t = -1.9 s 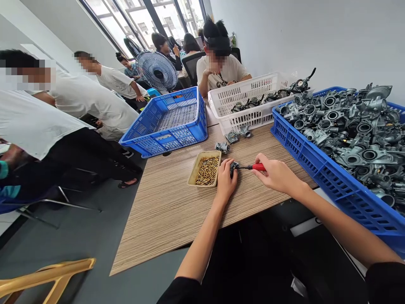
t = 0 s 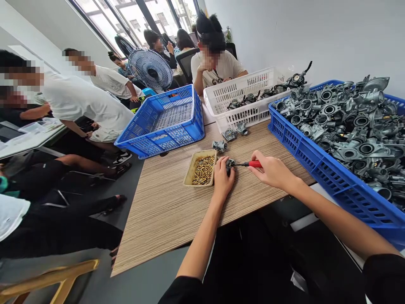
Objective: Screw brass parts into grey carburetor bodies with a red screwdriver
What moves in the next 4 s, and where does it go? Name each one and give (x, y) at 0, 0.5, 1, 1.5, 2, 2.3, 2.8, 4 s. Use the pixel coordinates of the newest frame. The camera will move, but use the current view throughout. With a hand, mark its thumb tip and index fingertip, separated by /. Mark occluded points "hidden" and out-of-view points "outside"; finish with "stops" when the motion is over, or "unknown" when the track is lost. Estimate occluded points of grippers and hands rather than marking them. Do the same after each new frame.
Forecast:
red-handled screwdriver: (249, 164) (249, 164) (248, 165) (249, 164) (249, 163) (248, 164) (249, 163) (254, 151)
right hand: (251, 168)/(253, 163) (250, 167)/(254, 162) (253, 168)/(252, 161) (252, 168)/(253, 163) (253, 166)/(254, 159) (252, 166)/(255, 163) (252, 166)/(255, 162) (258, 155)/(261, 153)

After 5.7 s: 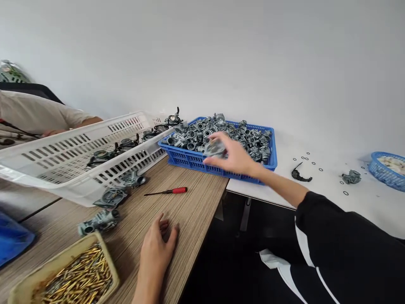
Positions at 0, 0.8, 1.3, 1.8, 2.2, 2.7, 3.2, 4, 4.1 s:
grey carburetor body: (215, 149) (319, 162) hidden hidden hidden hidden hidden hidden hidden
grey carburetor body: hidden hidden hidden hidden hidden hidden (229, 148) (167, 199) (161, 213)
left hand: (177, 224)/(167, 214) (173, 225)/(172, 218) (173, 227)/(173, 218) (172, 226)/(172, 218) (172, 229)/(172, 219) (172, 226)/(173, 220) (172, 226)/(174, 219) (185, 222)/(161, 209) (185, 222)/(159, 209)
right hand: (203, 162)/(207, 140) (308, 157)/(320, 156) unknown

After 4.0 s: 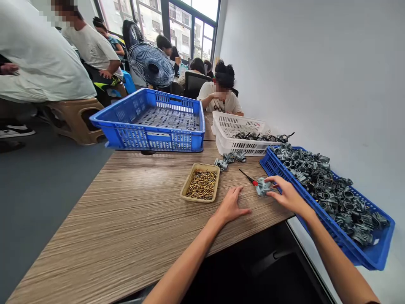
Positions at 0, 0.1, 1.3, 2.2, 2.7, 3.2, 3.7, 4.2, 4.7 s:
grey carburetor body: (263, 187) (251, 191) (240, 191) (235, 188) stops
left hand: (249, 210)/(245, 188) (250, 210)/(245, 187) (244, 199)/(237, 185) (234, 192)/(233, 179) (238, 192)/(237, 183) (222, 186)/(225, 182) (203, 181)/(204, 183) (210, 180)/(211, 180) (212, 182)/(210, 182)
right hand: (268, 191)/(265, 182) (256, 195)/(253, 186) (254, 197)/(253, 188) (260, 199)/(256, 194) stops

